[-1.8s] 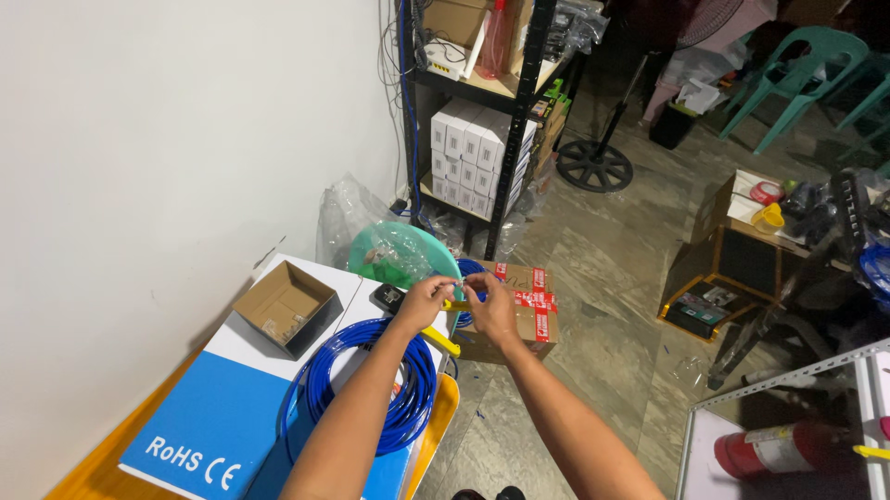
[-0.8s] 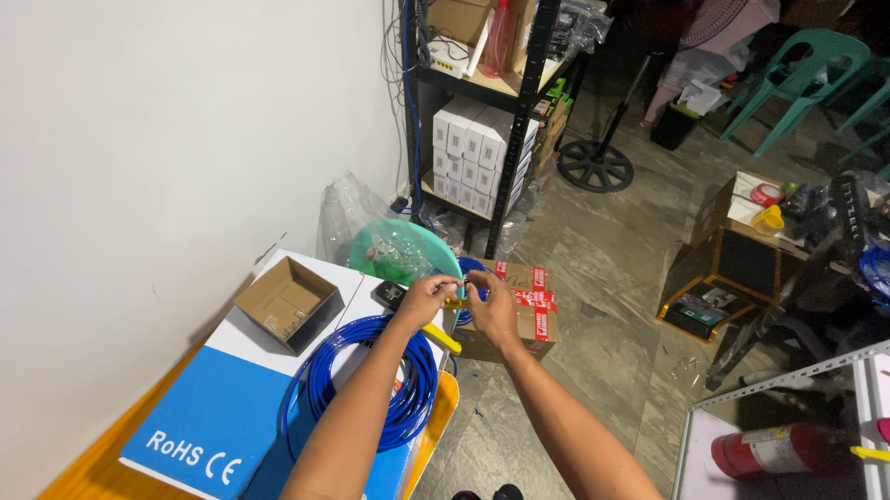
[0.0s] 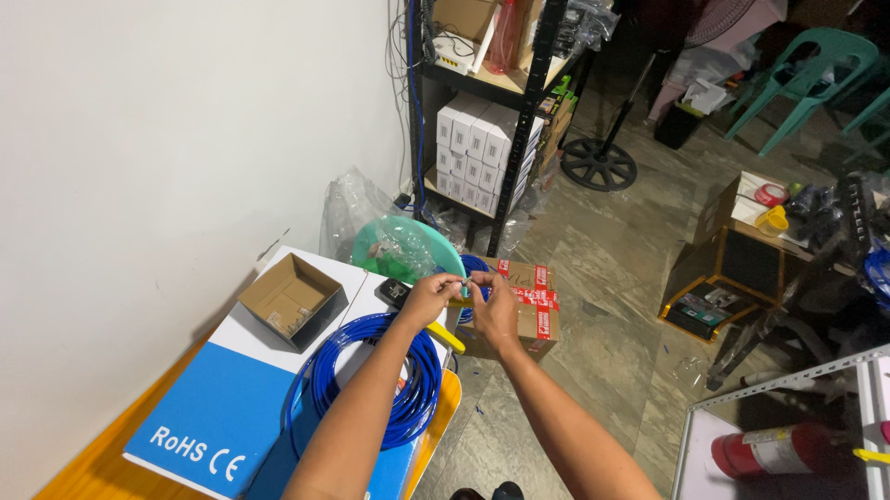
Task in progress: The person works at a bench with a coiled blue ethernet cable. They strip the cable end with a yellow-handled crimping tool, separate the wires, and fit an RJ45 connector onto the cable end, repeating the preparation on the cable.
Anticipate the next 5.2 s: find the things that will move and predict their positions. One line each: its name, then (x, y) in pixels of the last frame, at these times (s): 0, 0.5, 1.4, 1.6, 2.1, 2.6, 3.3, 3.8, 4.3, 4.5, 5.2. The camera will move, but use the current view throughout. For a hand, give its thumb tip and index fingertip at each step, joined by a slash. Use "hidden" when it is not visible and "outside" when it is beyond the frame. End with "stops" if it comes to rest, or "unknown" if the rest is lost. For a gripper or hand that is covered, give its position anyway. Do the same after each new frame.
yellow-handled crimping tool: (423, 314) (423, 314) (423, 314) (423, 314) (423, 314) (423, 314) (423, 314) (423, 314) (423, 314) (423, 314) (516, 310)
left hand: (461, 284)/(465, 280) (459, 285)/(465, 281) (458, 284)/(463, 274) (457, 283)/(462, 273) (457, 282)/(462, 275) (458, 283)/(462, 279) (453, 282)/(461, 265) (451, 278)/(460, 268) (448, 274)/(455, 272) (457, 280)/(463, 277) (488, 295)/(489, 287)
right hand: (470, 284)/(479, 280) (465, 293)/(470, 272) (474, 302)/(474, 284) (471, 307)/(467, 287) (477, 297)/(479, 286) (466, 284)/(464, 284) (465, 279)/(461, 279) (456, 279)/(457, 277) (440, 326)/(452, 282) (444, 362)/(448, 296) (515, 339)/(504, 332)

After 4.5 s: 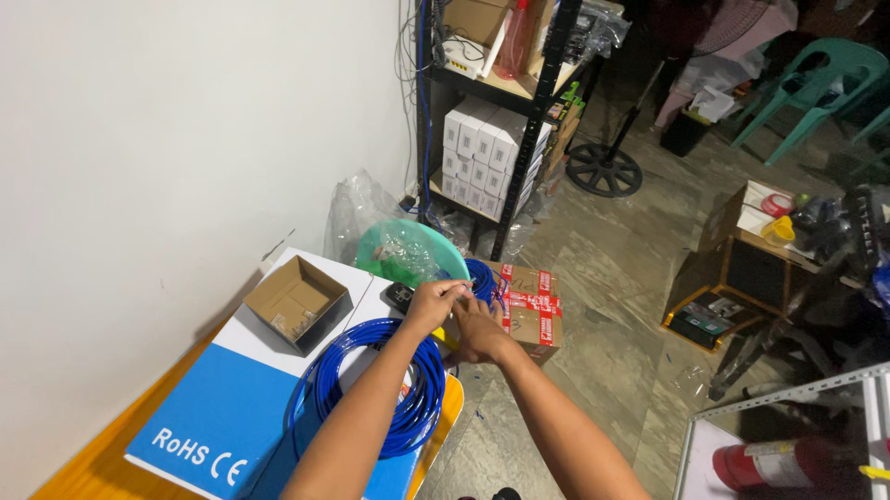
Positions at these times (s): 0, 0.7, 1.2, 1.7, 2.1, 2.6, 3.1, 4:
yellow-handled crimping tool: (424, 317) (520, 318) (523, 307) (513, 300) (507, 301) stops
left hand: (463, 287)/(469, 284) (493, 304)/(494, 296) (493, 300)/(495, 296) (494, 304)/(492, 305) (493, 305)/(490, 303) (489, 305)/(486, 309) stops
right hand: (447, 370)/(453, 302) (518, 348)/(507, 340) (516, 331)/(507, 328) (509, 334)/(499, 323) (503, 337)/(497, 331) (493, 337)/(489, 327) (492, 332)/(491, 327) (493, 332)/(494, 336)

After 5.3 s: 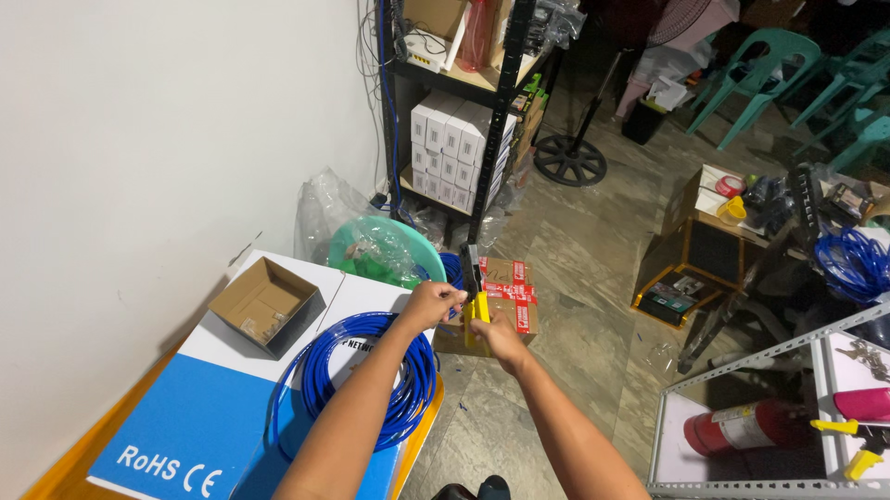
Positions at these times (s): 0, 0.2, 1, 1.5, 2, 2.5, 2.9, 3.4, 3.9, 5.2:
coiled blue ethernet cable: (364, 383) (364, 383) (363, 384) (363, 382) (361, 374) (349, 381) (350, 385) (346, 381) (342, 382) (363, 370)
yellow-handled crimping tool: (476, 294) (477, 295) (476, 294) (497, 292) (425, 308) (399, 311) (404, 313) (398, 311) (414, 304) (414, 304)
left hand: (463, 296)/(462, 302) (463, 295)/(461, 301) (463, 295)/(461, 302) (447, 276)/(455, 270) (445, 261)/(442, 250) (436, 261)/(436, 257) (419, 242)/(418, 238) (431, 257)/(430, 248) (436, 306)/(433, 288) (454, 285)/(451, 277)
right hand: (473, 325)/(466, 321) (472, 324)/(466, 319) (469, 321)/(469, 325) (482, 315)/(490, 305) (435, 326)/(437, 278) (419, 346)/(406, 298) (424, 344)/(408, 292) (420, 337)/(409, 297) (418, 332)/(426, 354) (450, 318)/(444, 309)

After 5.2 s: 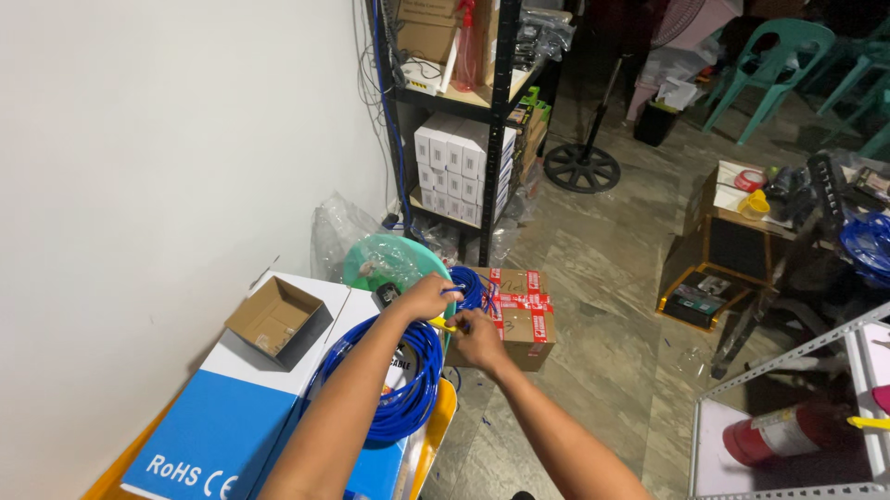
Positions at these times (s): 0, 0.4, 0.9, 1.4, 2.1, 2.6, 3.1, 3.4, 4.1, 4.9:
right hand: (459, 328)/(453, 320) (468, 309)/(457, 294) (475, 306)/(489, 302) (476, 296)/(474, 285) (478, 296)/(464, 286) (457, 302)/(469, 285) (465, 289)/(473, 289) (470, 295)/(476, 289) (462, 299)/(464, 301) (473, 294)/(473, 299)

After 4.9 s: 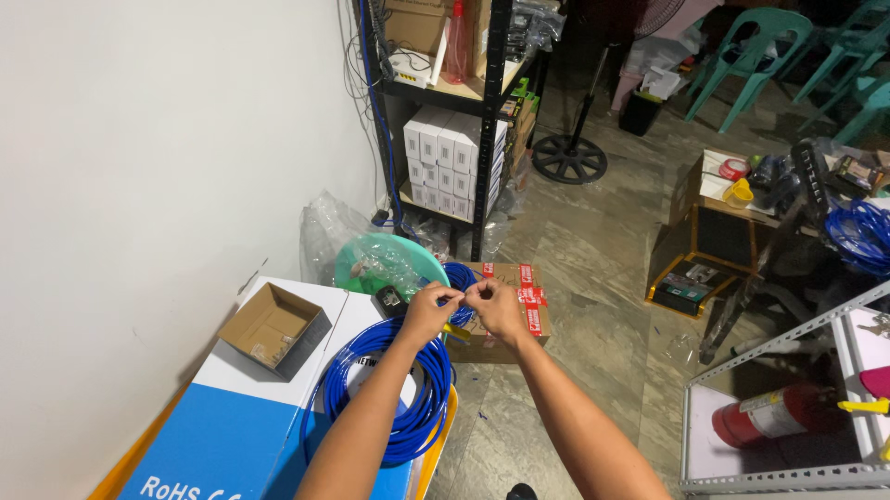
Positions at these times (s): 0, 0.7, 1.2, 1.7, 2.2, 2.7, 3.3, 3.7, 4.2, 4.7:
coiled blue ethernet cable: (384, 393) (382, 393) (383, 393) (383, 392) (383, 392) (383, 394) (382, 391) (371, 378) stops
small open cardboard box: (275, 329) (275, 329) (275, 329) (275, 329) (275, 329) (275, 329) (275, 329) (266, 322) (260, 323) (208, 363)
left hand: (459, 301)/(460, 296) (459, 302)/(461, 298) (457, 299)/(457, 294) (453, 297)/(455, 293) (456, 296)/(455, 292) (454, 296)/(453, 292) (441, 294)/(445, 293) (339, 301)/(330, 286) (284, 348)/(289, 337) (239, 398)/(247, 380)
right hand: (472, 292)/(472, 297) (468, 290)/(471, 288) (467, 291)/(467, 290) (461, 298)/(461, 300) (462, 288)/(464, 286) (461, 283)/(460, 290) (453, 264)/(453, 261) (367, 292)/(354, 283) (312, 334)/(281, 328) (256, 388)/(246, 371)

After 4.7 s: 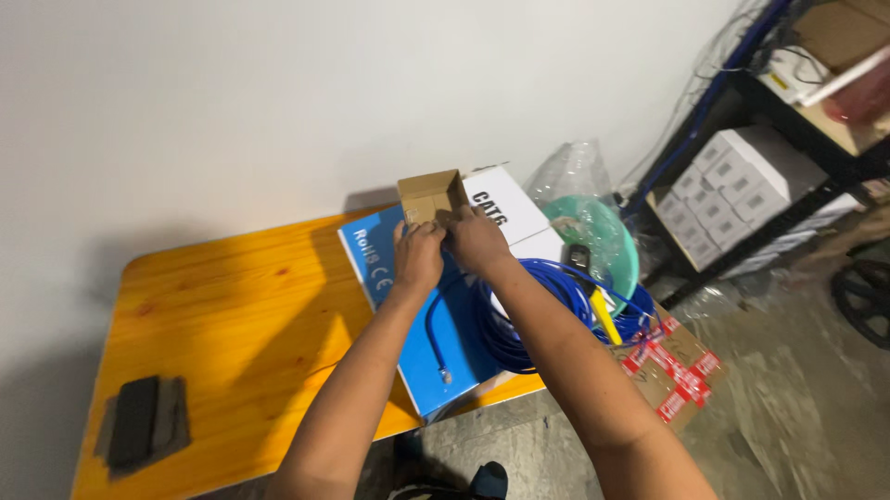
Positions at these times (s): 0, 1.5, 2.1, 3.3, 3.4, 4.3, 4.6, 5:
small open cardboard box: (434, 204) (224, 313) (239, 330) (228, 330) (227, 324) (327, 226) (396, 216) (478, 211)
left hand: (432, 241)/(444, 234) (218, 354)/(200, 330) (192, 423)/(157, 409) (198, 387)/(167, 360) (209, 377)/(184, 340) (319, 273)/(314, 253) (384, 257)/(384, 242) (461, 249)/(464, 234)
right hand: (445, 244)/(447, 229) (241, 341)/(242, 328) (246, 353)/(254, 340) (236, 353)/(240, 339) (240, 347)/(243, 334) (334, 266)/(332, 254) (398, 256)/(400, 247) (478, 250)/(479, 238)

